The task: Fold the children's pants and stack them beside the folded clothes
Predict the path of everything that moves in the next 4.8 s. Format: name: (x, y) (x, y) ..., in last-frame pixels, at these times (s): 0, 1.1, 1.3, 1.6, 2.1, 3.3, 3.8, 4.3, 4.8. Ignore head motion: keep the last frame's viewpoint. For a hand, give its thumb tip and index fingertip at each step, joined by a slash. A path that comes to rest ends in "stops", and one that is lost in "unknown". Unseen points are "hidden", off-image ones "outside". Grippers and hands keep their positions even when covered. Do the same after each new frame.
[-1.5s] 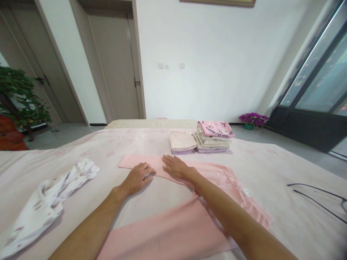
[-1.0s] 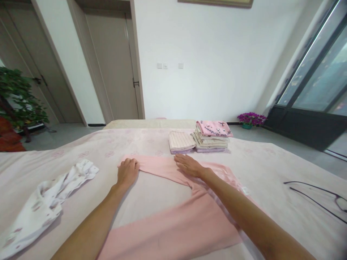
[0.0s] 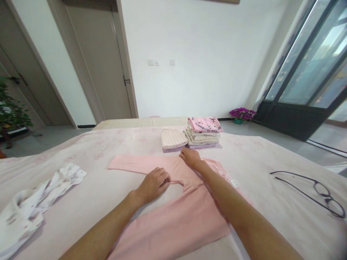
pink children's pants: (188, 186) (189, 185) (189, 185) (189, 185) (180, 190) (185, 197) (189, 197) stops
left hand: (170, 182)/(169, 183) (161, 173)/(161, 165) (156, 170)/(155, 162) (136, 166)/(133, 159) (108, 191)/(108, 191) (107, 254)/(109, 251) outside outside outside
right hand: (181, 154)/(183, 155) (196, 171)/(196, 161) (201, 171)/(201, 161) (203, 177)/(201, 166) (187, 200)/(185, 193) outside (212, 256)/(206, 254) (224, 239)/(213, 238) (233, 241)/(219, 241)

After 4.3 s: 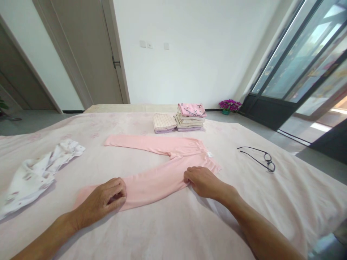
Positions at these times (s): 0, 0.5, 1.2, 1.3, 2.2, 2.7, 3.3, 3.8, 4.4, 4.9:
left hand: (124, 197)/(120, 201) (123, 200)/(120, 203) (129, 212)/(141, 187) (125, 213)/(138, 188) unknown
right hand: (195, 182)/(188, 183) (201, 183)/(192, 184) (193, 167)/(193, 155) (195, 165)/(195, 154) (195, 165)/(194, 154) (195, 165)/(194, 153) (200, 165)/(197, 155) (202, 147)/(201, 142) (201, 149)/(205, 148) (202, 148)/(204, 148)

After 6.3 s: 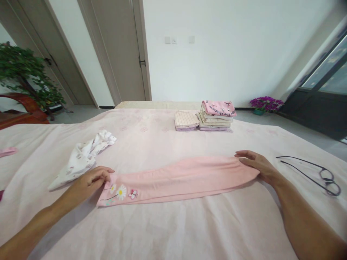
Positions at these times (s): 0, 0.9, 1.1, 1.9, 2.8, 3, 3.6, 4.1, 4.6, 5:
pink children's pants: (182, 178) (176, 151) stops
left hand: (108, 179)/(108, 183) (122, 147)/(120, 145) unknown
right hand: (240, 159)/(237, 155) (222, 142)/(224, 137) (225, 144)/(227, 140) (229, 155)/(223, 154) (233, 159)/(225, 157) (233, 160)/(226, 158) (216, 159)/(210, 158) stops

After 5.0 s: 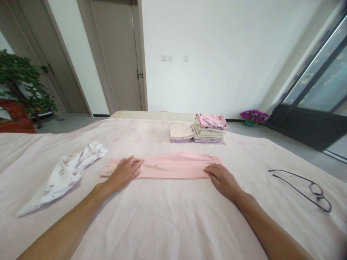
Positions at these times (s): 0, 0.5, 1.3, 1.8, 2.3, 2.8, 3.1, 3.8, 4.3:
left hand: (139, 171)/(145, 161) (142, 173)/(148, 166) (152, 187)/(160, 174) (152, 187)/(159, 174) (152, 189)/(159, 174) (137, 169)/(137, 159) (128, 166)/(127, 157) (123, 164)/(122, 156) (145, 155)/(145, 152)
right hand: (211, 174)/(204, 172) (198, 165)/(196, 168) (161, 157)/(161, 158) (161, 152)/(162, 154) (161, 157)/(159, 157) (162, 163)/(160, 161) (162, 164)/(160, 161) (182, 169)/(178, 170) (200, 159)/(200, 152)

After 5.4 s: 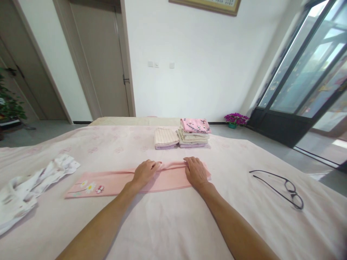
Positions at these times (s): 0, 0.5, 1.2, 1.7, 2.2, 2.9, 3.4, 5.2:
right hand: (188, 166)/(184, 163) (187, 166)/(186, 166) (192, 164)/(191, 164) (187, 167)/(183, 163) (180, 171)/(182, 161) (183, 171)/(186, 161) stops

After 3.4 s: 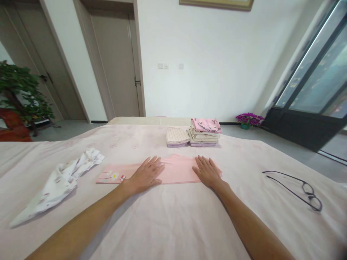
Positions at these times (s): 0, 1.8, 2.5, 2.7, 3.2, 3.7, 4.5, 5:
pink children's pants: (168, 170) (166, 171) (178, 168) stops
left hand: (160, 180)/(164, 167) (114, 167)/(108, 169) (145, 175)/(145, 179) (143, 183)/(143, 183) (144, 183)/(145, 185) (142, 178)/(141, 184) (147, 181)/(148, 186) (146, 184)/(147, 186)
right hand: (195, 168)/(196, 159) (195, 167)/(196, 159) (154, 174)/(154, 168) (155, 175)/(153, 170) (156, 176)/(155, 168) (157, 175)/(155, 168) (157, 174)/(154, 169) (156, 176)/(154, 177)

